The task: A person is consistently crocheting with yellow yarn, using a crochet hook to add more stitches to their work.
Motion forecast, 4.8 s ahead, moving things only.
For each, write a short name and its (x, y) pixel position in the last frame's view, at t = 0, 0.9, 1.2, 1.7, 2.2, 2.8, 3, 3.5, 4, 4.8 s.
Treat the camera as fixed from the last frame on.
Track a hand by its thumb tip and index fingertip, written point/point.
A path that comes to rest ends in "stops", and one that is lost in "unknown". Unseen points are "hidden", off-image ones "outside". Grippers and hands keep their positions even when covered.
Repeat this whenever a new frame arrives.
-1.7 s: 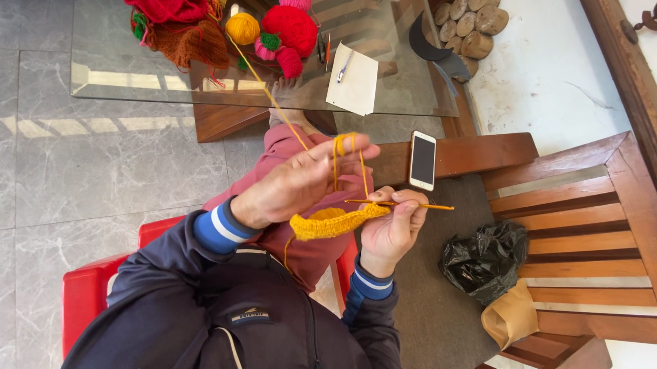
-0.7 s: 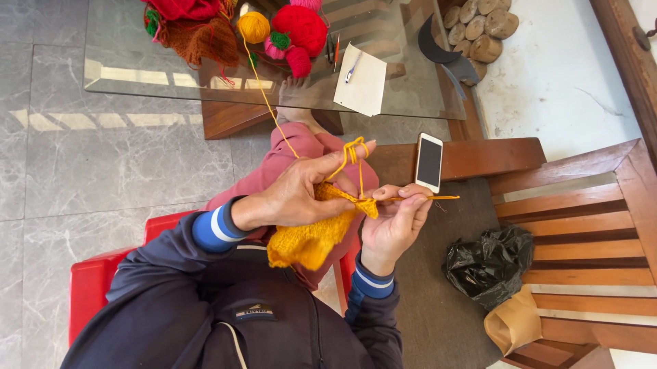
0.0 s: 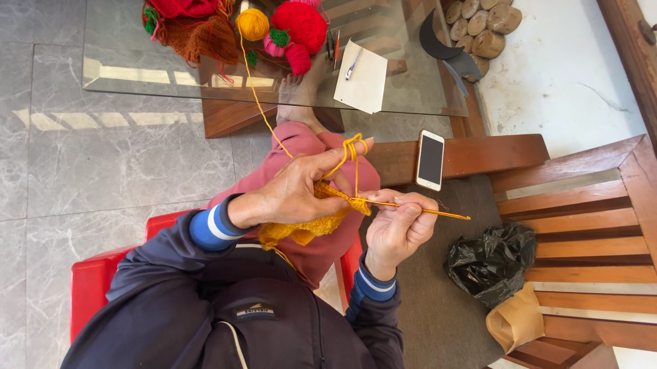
yellow crochet piece: (308, 228) (323, 220) (317, 218) (327, 219) (346, 209) (342, 219) (342, 219) (340, 204) (350, 197) (350, 198)
gold crochet hook: (413, 208) (369, 220) (383, 232) (397, 204) (403, 197) (396, 207) (399, 209) (400, 188) (392, 191) (397, 183)
left hand: (353, 209)/(372, 145) (362, 198)/(355, 124) (357, 201)/(363, 132) (365, 204)/(374, 150) (375, 196)/(362, 116) (381, 204)/(373, 124) (382, 216)/(381, 133) (372, 192)/(369, 139) (363, 183)/(366, 133) (368, 186)/(368, 141)
right hand: (421, 208)/(403, 204) (358, 216)/(365, 203) (381, 240)/(379, 221) (405, 207)/(392, 199) (414, 203)/(400, 195) (394, 206)/(389, 194) (395, 207)/(393, 194) (413, 192)/(398, 185) (398, 193)/(387, 183) (410, 188)/(395, 181)

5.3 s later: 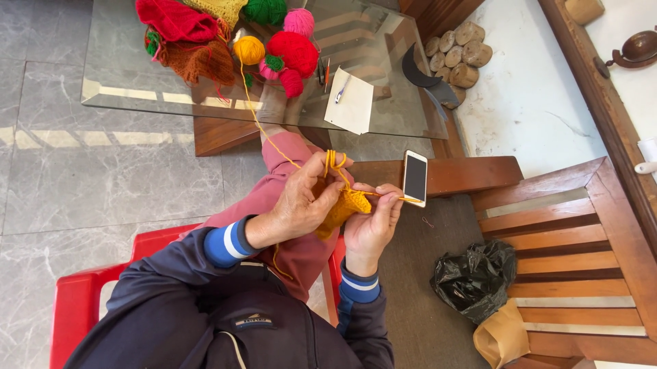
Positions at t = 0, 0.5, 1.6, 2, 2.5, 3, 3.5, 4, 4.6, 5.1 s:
yellow crochet piece: (342, 210) (341, 210) (340, 211) (344, 213) (323, 216) (331, 216) (330, 219) (317, 229) (304, 228) (327, 204)
gold crochet hook: (382, 195) (391, 200) (386, 202) (378, 193) (374, 187) (381, 195) (381, 200) (382, 201) (388, 210) (360, 222)
left hand: (346, 182)/(355, 160) (339, 185)/(345, 161) (346, 189)/(349, 168) (354, 197)/(343, 129) (343, 199)/(339, 131) (334, 178)/(318, 109) (343, 210)/(349, 139) (347, 220)/(350, 140) (338, 214)/(349, 149) (337, 199)/(343, 161)
right hand: (394, 198)/(382, 197) (403, 204)/(391, 200) (392, 207)/(380, 201) (397, 197)/(385, 188) (397, 187)/(381, 183) (395, 195)/(383, 195) (396, 202)/(380, 198) (401, 199)/(384, 201) (398, 212)/(382, 209) (352, 214)/(350, 205)

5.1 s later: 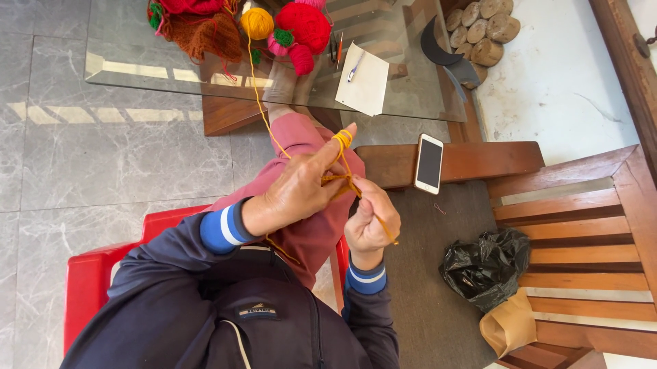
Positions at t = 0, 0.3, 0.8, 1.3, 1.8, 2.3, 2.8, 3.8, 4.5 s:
yellow crochet piece: (337, 190) (320, 214) (313, 209) (335, 208) (328, 214) (324, 209) (332, 215) (336, 230) (319, 222)
gold crochet hook: (372, 210) (370, 218) (400, 224) (383, 202) (373, 205) (399, 222) (389, 198) (375, 218) (404, 223)
left hand: (347, 184)/(355, 144) (355, 200)/(356, 127) (350, 200)/(363, 137) (362, 197)/(372, 141) (366, 193)/(365, 124) (356, 189)/(371, 139) (358, 201)/(373, 150) (370, 202)/(369, 145) (358, 195)/(371, 147)
right hand: (364, 201)/(362, 192) (356, 211)/(361, 194) (402, 229)/(392, 216) (384, 203)/(377, 193) (363, 201)/(370, 187) (402, 223)/(394, 212) (395, 198)/(382, 194) (364, 206)/(368, 198) (409, 226)/(398, 213)

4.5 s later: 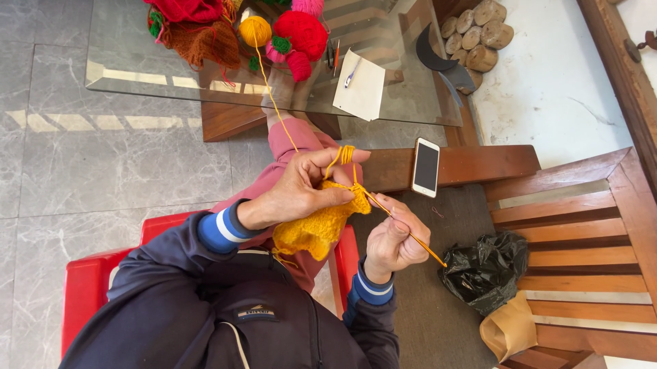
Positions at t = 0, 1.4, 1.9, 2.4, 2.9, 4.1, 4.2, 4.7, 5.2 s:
yellow crochet piece: (318, 225) (297, 233) (285, 242) (283, 241) (329, 226) (346, 234) (356, 243) (450, 267) (475, 258)
gold crochet hook: (402, 227) (403, 233) (394, 238) (400, 233) (389, 203) (398, 206) (410, 213) hidden hidden
left hand: (356, 199)/(369, 152) (345, 222)/(368, 185) (327, 227)/(368, 200) (323, 224)/(364, 201) (367, 213)/(378, 158) (333, 185)/(334, 179) (312, 180)/(315, 169) (222, 47)/(227, 43) (270, 45)/(262, 35)
right hand: (407, 229)/(396, 216) (408, 242)/(395, 228) (399, 251)/(384, 235) (413, 241)/(394, 231) (393, 196)/(379, 198) (411, 199)/(394, 206) (419, 210)/(401, 215) (544, 263)/(540, 262) (566, 259)/(560, 258)

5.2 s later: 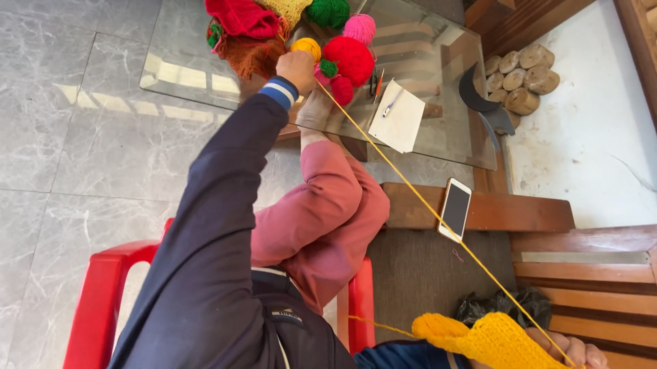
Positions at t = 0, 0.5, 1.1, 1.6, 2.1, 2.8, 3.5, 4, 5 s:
yellow crochet piece: (493, 340) (495, 347) (380, 288) (349, 329) (356, 323) (353, 342) (323, 330) (300, 328) (320, 326)
gold crochet hook: hidden hidden (443, 275) (411, 301) (420, 307) (427, 329) (419, 318) (421, 320) (377, 335)
yellow yarn ball: (306, 49) (327, 30) (284, 95) stops
left hand: (313, 76)/(307, 65) (308, 73)/(308, 66) (380, 243)/(412, 199) (299, 284)/(358, 237) (345, 267)/(384, 252) (381, 343)/(391, 261) (368, 345)/(397, 295) (344, 325)/(379, 302) (361, 314)/(376, 250)
right hand: outside outside (467, 272)/(446, 274) (424, 299)/(407, 296) (433, 304)/(417, 305) (443, 332)/(422, 324) (438, 331)/(420, 315) (442, 331)/(423, 317) (370, 344)/(376, 314)

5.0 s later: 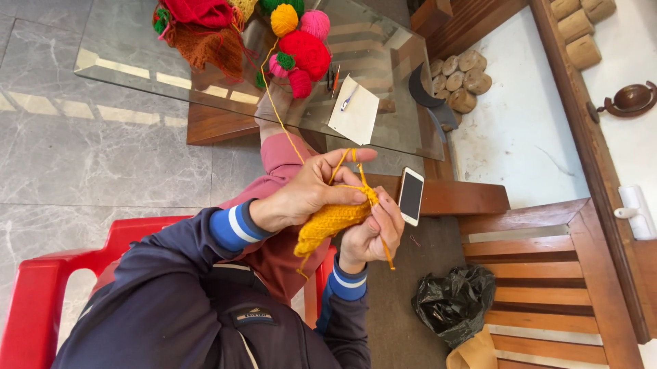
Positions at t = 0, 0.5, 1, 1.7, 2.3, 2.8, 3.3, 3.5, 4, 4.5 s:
yellow crochet piece: (331, 220) (315, 220) (329, 224) (325, 225) (317, 233) (332, 227) (328, 231) (331, 224) (320, 229) (305, 240)
gold crochet hook: (378, 220) (407, 227) (391, 216) (391, 219) (407, 230) (388, 221) (386, 229) (393, 236) (403, 249) (402, 252)
left hand: (365, 200)/(372, 153) (355, 198)/(366, 183) (374, 214)/(373, 132) (367, 219)/(362, 127) (360, 213)/(386, 148) (377, 208)/(373, 132) (370, 209)/(380, 139) (367, 203)/(378, 145) (357, 206)/(382, 157) (344, 213)/(381, 192)
right hand: (374, 224)/(375, 208) (424, 229)/(409, 224) (401, 221)/(388, 210) (401, 230)/(385, 214) (429, 244)/(412, 231) (385, 225)/(382, 212) (382, 236)/(381, 215) (390, 242)/(387, 222) (411, 257)/(403, 243) (410, 264)/(395, 244)

